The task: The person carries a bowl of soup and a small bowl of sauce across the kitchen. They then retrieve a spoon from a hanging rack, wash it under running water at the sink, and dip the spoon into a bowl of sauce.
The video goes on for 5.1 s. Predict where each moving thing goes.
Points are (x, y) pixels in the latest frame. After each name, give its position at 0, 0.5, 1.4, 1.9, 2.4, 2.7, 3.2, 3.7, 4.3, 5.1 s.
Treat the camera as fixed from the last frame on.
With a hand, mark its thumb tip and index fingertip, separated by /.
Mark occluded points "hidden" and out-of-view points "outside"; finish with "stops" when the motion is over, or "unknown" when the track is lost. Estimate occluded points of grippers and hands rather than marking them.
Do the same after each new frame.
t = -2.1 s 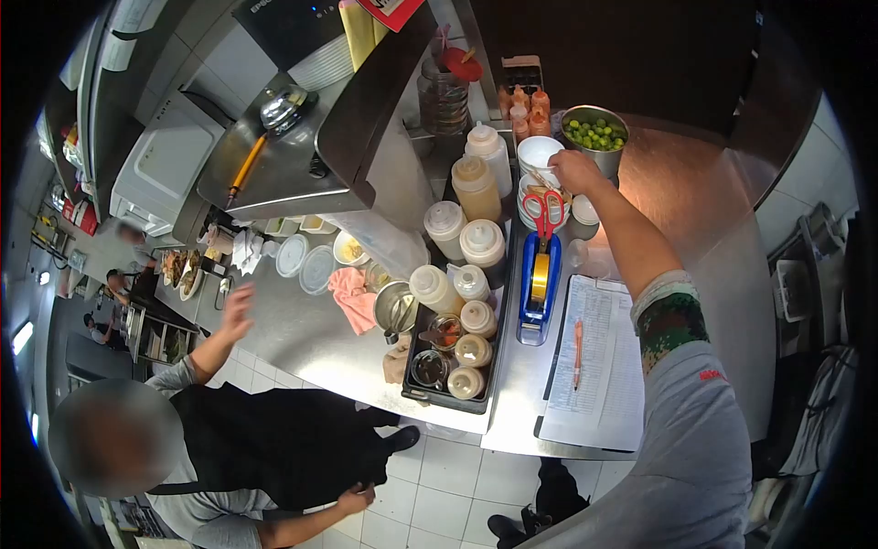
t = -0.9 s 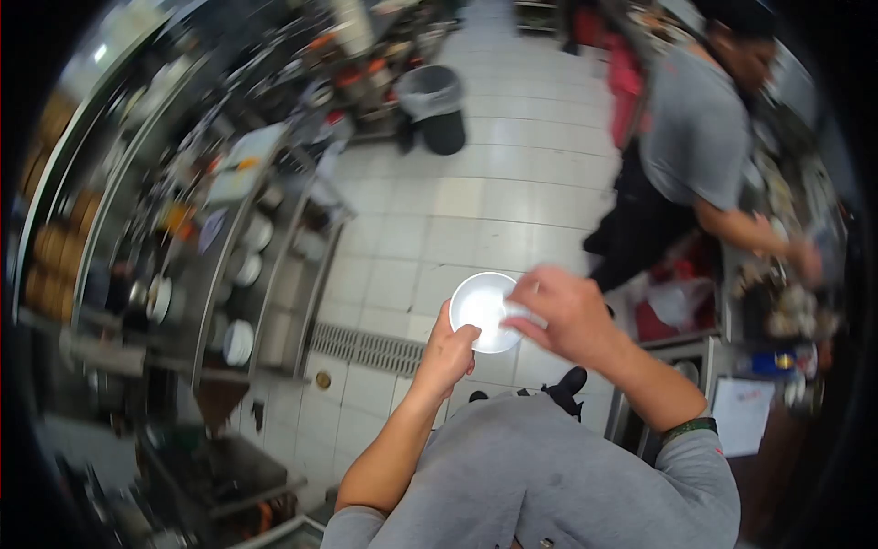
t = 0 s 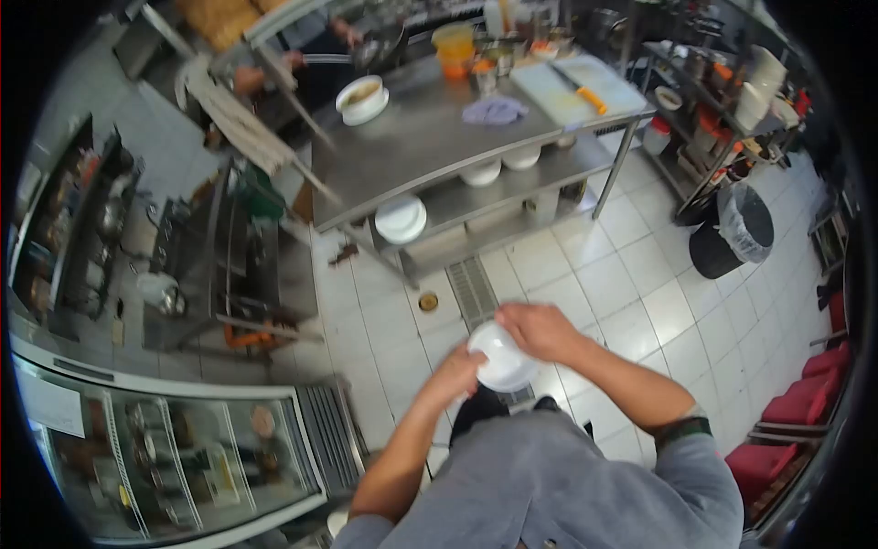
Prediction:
small white bowl: (502, 355) (357, 156) (397, 70) (374, 67) stops
large white soup bowl with saucer: (362, 99) (362, 99) (362, 99) (362, 99) (366, 114) (363, 108) (378, 125) (392, 146) (398, 160) (404, 159)
left hand: (485, 357)/(492, 347) (398, 226)/(407, 223) (339, 231)/(346, 241) (336, 241)/(342, 250) (340, 216)/(344, 223) (334, 181)/(336, 182) (342, 136)/(346, 146) (372, 138)/(381, 156) (379, 149)/(386, 170) (386, 118)/(400, 114)
right hand: (503, 321)/(507, 322) (408, 187)/(420, 194) (430, 86)/(432, 92) (385, 103)/(388, 107) (384, 111)/(385, 112) (384, 114)/(385, 116) (403, 139)/(405, 142) (421, 167)/(424, 171) (415, 180)/(422, 177) (421, 193)/(431, 187)

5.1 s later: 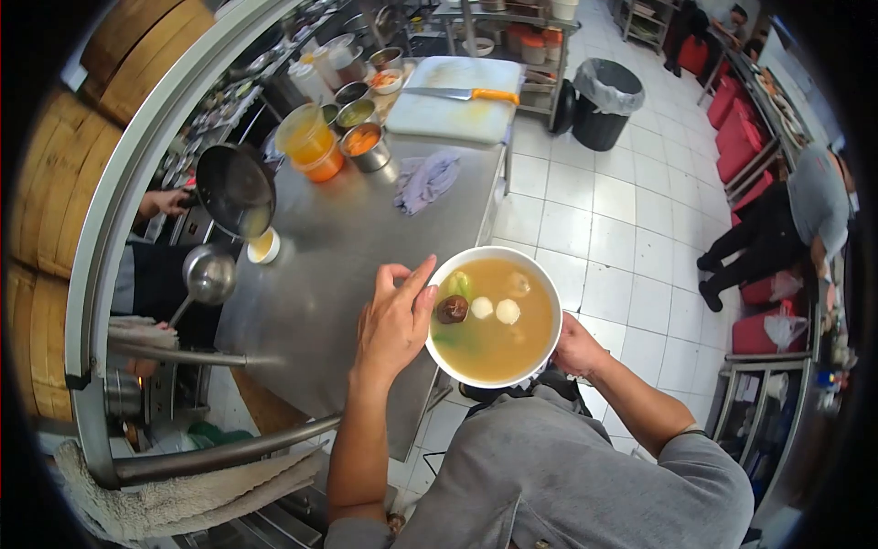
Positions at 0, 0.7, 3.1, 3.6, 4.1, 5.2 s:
large white soup bowl with saucer: (492, 317) (682, 303) hidden hidden (805, 429) hidden
left hand: (433, 291)/(431, 269) (731, 351)/(748, 337) unknown
right hand: (533, 330)/(523, 313) (682, 341)/(672, 324) unknown

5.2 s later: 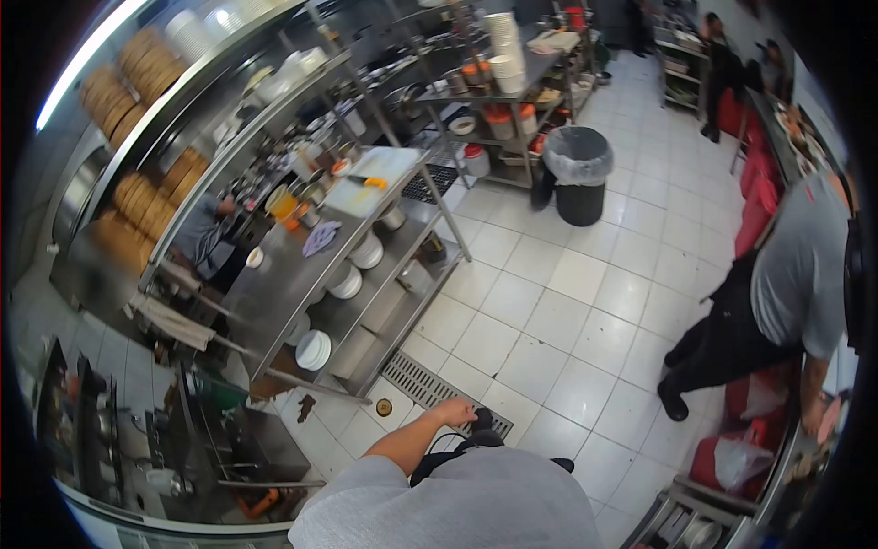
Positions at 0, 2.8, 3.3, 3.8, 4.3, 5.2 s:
small white bowl: (255, 257) (216, 254) (213, 254) (219, 236) (310, 139) (445, 71)
small white spoon: hidden hidden hidden (313, 314) (374, 266) hidden
left hand: (476, 418)/(465, 417) (348, 416)/(353, 424) (302, 362)/(305, 366) (316, 288)/(322, 285) (385, 248)/(390, 247) (422, 215)/(428, 217)
right hand: (643, 547)/(645, 547) (258, 269)/(249, 255) (275, 277)/(265, 261) (302, 272)/(291, 248) (375, 233)/(373, 202) (486, 144)/(491, 120)

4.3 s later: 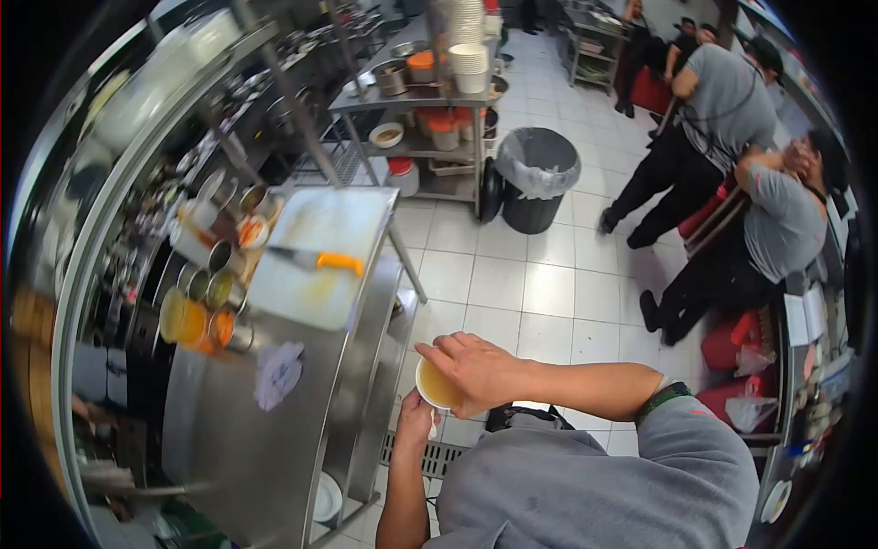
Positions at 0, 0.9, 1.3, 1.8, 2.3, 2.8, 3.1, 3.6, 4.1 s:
small white bowl: (439, 382) (537, 176) (487, 116) (400, 98) (319, 102) (274, 112) (256, 117) (240, 111) (258, 83)
small white spoon: (434, 428) hidden hidden (426, 175) (348, 134) (301, 131) (280, 132) (254, 129) (258, 104)
left hand: (435, 394)/(441, 388) (438, 306)/(441, 303) (438, 208)/(441, 209) (416, 162)/(417, 163) (335, 124)/(334, 127) (289, 124)/(286, 129) (268, 126)/(266, 131) (248, 123)/(249, 123) (261, 98)/(263, 98)
right hand: (458, 405)/(424, 347) (544, 195)/(536, 153) (493, 131)/(485, 100) (411, 105)/(393, 86) (330, 104)/(311, 94) (284, 114)/(266, 105) (266, 118)/(249, 112) (246, 112)/(236, 106) (261, 87)/(257, 79)

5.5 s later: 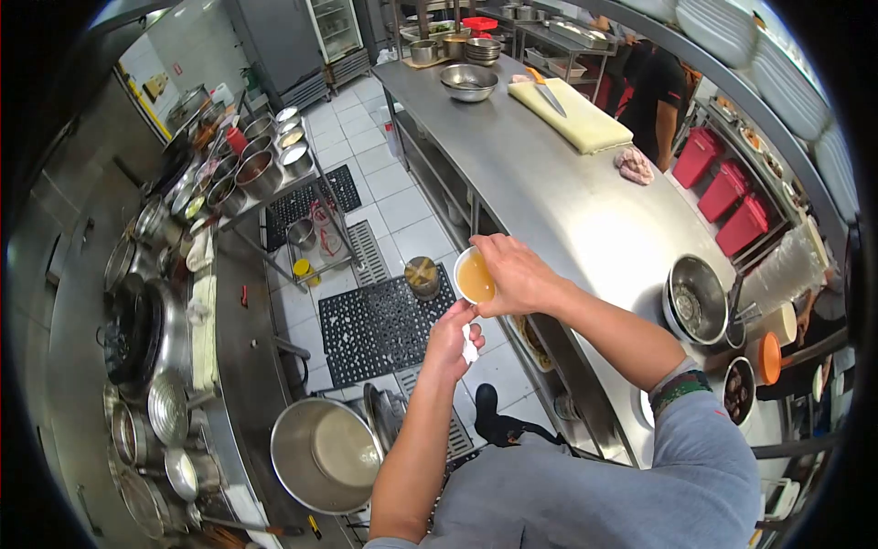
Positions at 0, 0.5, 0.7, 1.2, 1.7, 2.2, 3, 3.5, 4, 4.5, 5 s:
small white bowl: (476, 276) (441, 169) (426, 137) (402, 93) (395, 67) stops
small white spoon: (469, 347) (434, 228) (404, 214) (326, 273) hidden hidden hidden hidden hidden hidden hidden
left hand: (475, 308)/(479, 298) (437, 194)/(442, 192) (409, 185)/(415, 185) (326, 250)/(328, 253) (345, 286)/(342, 286) (331, 185)/(329, 191) (316, 98)/(316, 102) (333, 50)/(332, 53) (332, 42)/(333, 43) outside outside
right hand: (486, 303)/(480, 242) (443, 185)/(443, 142) (426, 147)/(428, 116) (400, 99)/(407, 81) (391, 70)/(400, 58) (390, 64)/(399, 53) (359, 64)/(367, 59) (354, 43)/(356, 44) (357, 31)/(364, 32) (369, 26)/(377, 26) (368, 24)/(374, 26)

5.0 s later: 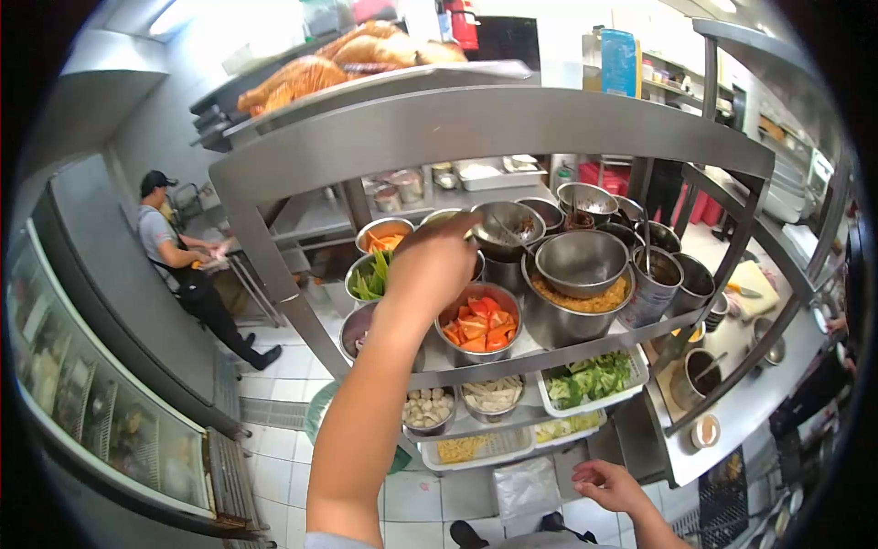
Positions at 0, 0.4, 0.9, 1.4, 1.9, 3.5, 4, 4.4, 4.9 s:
small white spoon: hidden hidden hidden hidden hidden hidden (585, 472) (519, 495) outside
shallow steel bowl: (505, 226) (510, 216) (459, 205) (460, 209) (471, 217) hidden hidden hidden hidden
left hand: (475, 245)/(473, 219) (489, 230)/(486, 225) (434, 211)/(436, 218) (433, 213)/(435, 224) (450, 219)/(450, 224) unknown
right hand: (575, 489)/(576, 472) (552, 483)/(554, 463) (506, 229)/(509, 224) (503, 232)/(508, 228) (528, 197)/(531, 189) unknown

